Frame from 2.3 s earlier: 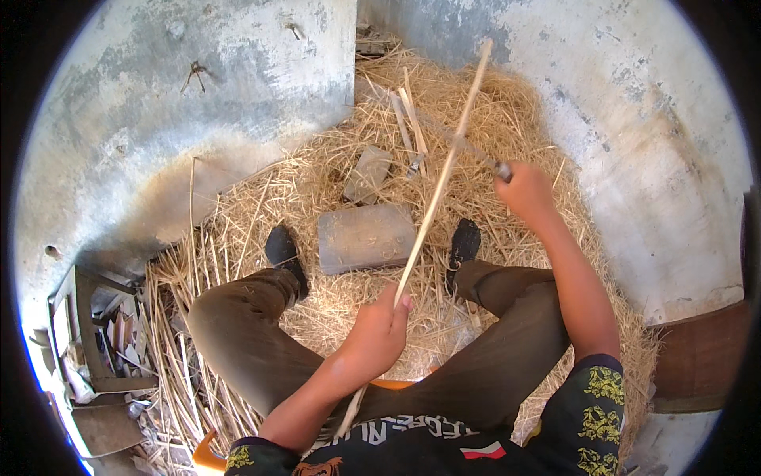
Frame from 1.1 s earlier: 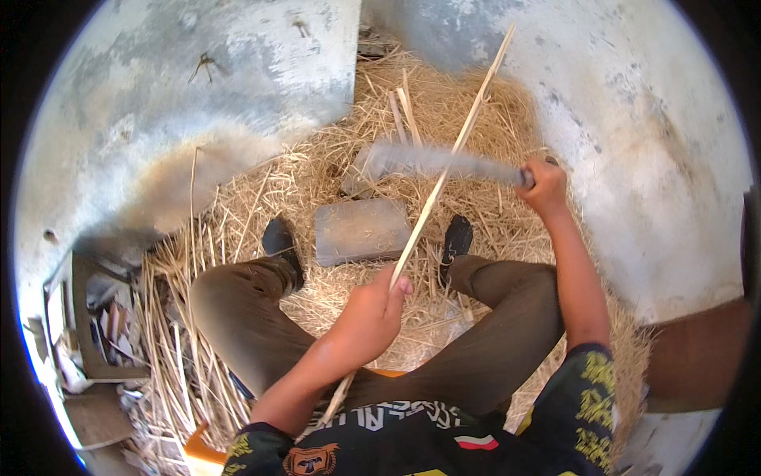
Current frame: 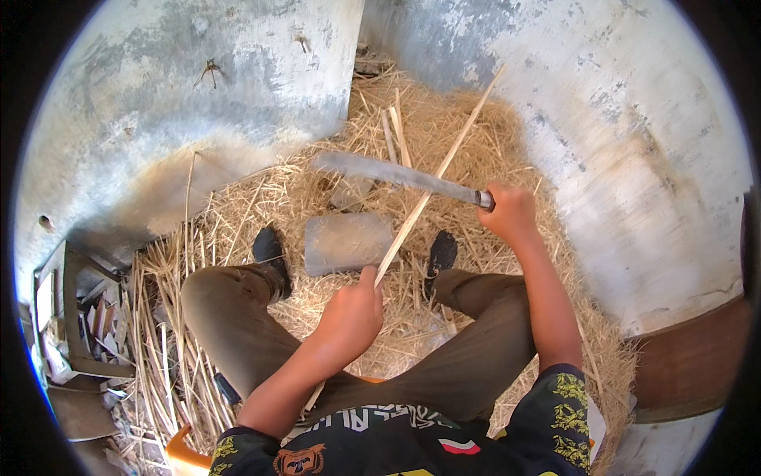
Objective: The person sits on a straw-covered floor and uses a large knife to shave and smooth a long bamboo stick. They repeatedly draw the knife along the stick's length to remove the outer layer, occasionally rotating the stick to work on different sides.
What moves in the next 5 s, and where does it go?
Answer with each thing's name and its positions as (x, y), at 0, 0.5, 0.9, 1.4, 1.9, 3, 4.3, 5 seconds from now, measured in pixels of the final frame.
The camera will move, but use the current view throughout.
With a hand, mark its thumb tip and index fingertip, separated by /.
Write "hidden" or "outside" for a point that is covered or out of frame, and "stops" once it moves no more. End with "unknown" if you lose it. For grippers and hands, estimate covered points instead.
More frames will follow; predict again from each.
long bamboo stick: (410, 223) (410, 236) (418, 237) (416, 228) (419, 232) (431, 233) (346, 195) (364, 194)
large knife with curved wooden handle: (428, 182) (449, 169) (463, 152) (482, 148) (471, 150) (472, 162) (444, 201) (424, 205)
left hand: (378, 289)/(373, 281) (382, 297)/(376, 289) (394, 293)/(388, 295) (392, 289)/(388, 294) (394, 293)/(388, 298) (404, 296)/(398, 300) (343, 254)/(347, 265) (353, 260)/(355, 268)
right hand: (483, 198)/(489, 198) (500, 195)/(509, 195) (502, 190)/(510, 192) (506, 189)/(511, 190) (506, 191)/(510, 193) (523, 186)/(528, 182) (459, 221)/(465, 215) (437, 231)/(437, 230)

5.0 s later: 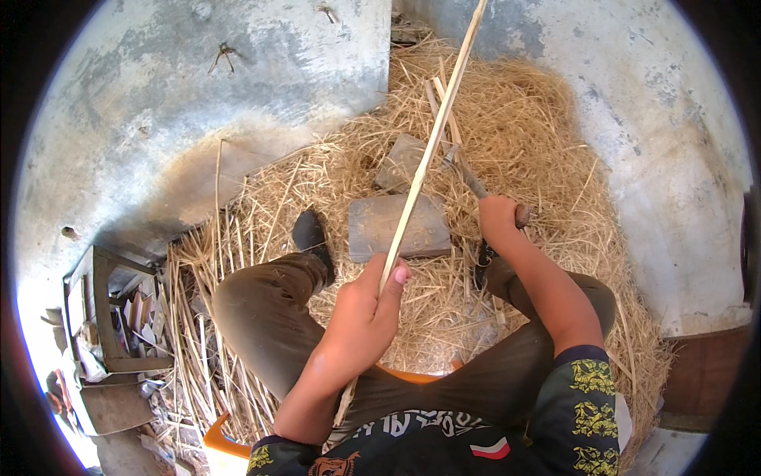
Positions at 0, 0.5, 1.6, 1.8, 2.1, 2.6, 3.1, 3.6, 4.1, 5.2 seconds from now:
long bamboo stick: (415, 190) (418, 189) (417, 187) (420, 182) (414, 184) (406, 180) (415, 183) (412, 182) (396, 178) (391, 174)
large knife with curved wooden handle: (476, 186) (468, 194) (466, 186) (460, 186) (464, 190) (462, 187) (462, 188) (467, 183) (464, 179) (483, 142)
left hand: (404, 271)/(406, 277) (404, 270)/(406, 277) (401, 273)/(402, 277) (402, 272)/(403, 276) (398, 273)/(400, 276) (393, 269)/(393, 271) (396, 272)/(397, 274) (396, 271)/(396, 275) (384, 266)/(385, 268) (380, 263)/(383, 266)
right hand: (489, 215)/(490, 213) (475, 219)/(486, 217) (477, 211)/(486, 207) (466, 209)/(477, 215) (472, 213)/(486, 213) (473, 212)/(484, 219) (473, 213)/(486, 221) (476, 206)/(489, 208) (472, 201)/(485, 204) (479, 166)/(487, 179)

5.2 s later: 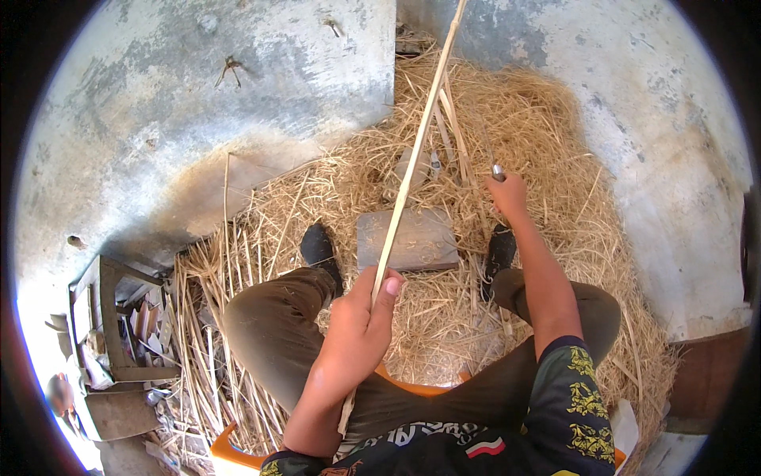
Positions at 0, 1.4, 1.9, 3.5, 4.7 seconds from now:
long bamboo stick: (403, 193) (406, 198) (405, 198) (422, 200) (426, 203)
large knife with curved wooden handle: (491, 155) (473, 212) (454, 201) (465, 206) (465, 201)
left hand: (392, 281)/(395, 283) (397, 281)/(398, 281) (396, 282)/(398, 282) (408, 285)/(407, 286) (410, 290)/(409, 289)
right hand: (487, 179)/(494, 192) (474, 237)/(485, 235) (464, 229)/(470, 235) (455, 225)/(455, 236) (457, 218)/(458, 228)

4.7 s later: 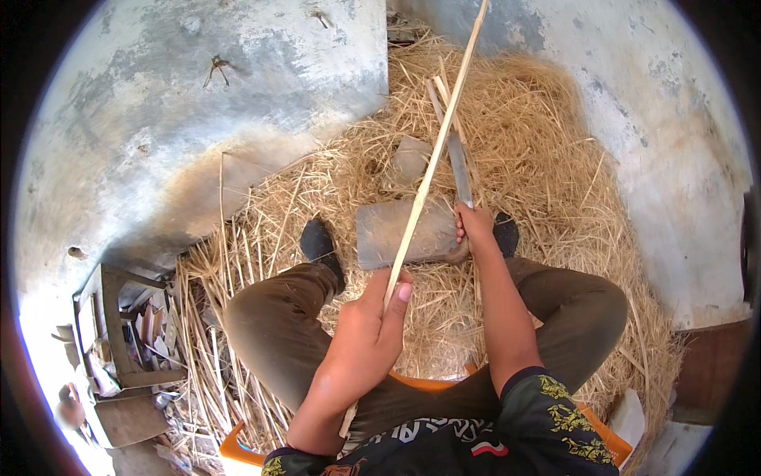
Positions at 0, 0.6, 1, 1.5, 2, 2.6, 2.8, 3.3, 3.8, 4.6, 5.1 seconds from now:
long bamboo stick: (421, 196) (399, 189) (395, 175) (369, 168) (383, 175) (386, 174) (389, 175) (388, 177) (385, 178) (413, 175) (408, 175)
large knife with curved wooden handle: (464, 190) (440, 212) stops
metal wristwatch: (450, 144) (450, 144) (450, 144) (440, 142) (436, 119) (453, 146) (456, 153) (452, 145) (466, 149) (517, 140) (526, 139)
left hand: (407, 288)/(406, 286) (391, 283)/(395, 279) (381, 280)/(383, 281) (367, 269)/(367, 266) (375, 273)/(375, 270) (379, 269)/(379, 264) (381, 271)/(379, 262) (380, 276)/(380, 271) (381, 279)/(378, 276) (400, 272)/(397, 270) (400, 267)/(400, 267)
right hand: (457, 208)/(459, 218) (448, 234)/(459, 238) (465, 173)/(472, 173) (459, 161)/(459, 157) (452, 132)/(447, 138) (470, 171)/(466, 176) (471, 179)/(475, 186) (463, 173)/(473, 170) (484, 154)/(492, 165) (518, 150)/(526, 152) (539, 145)/(534, 141)

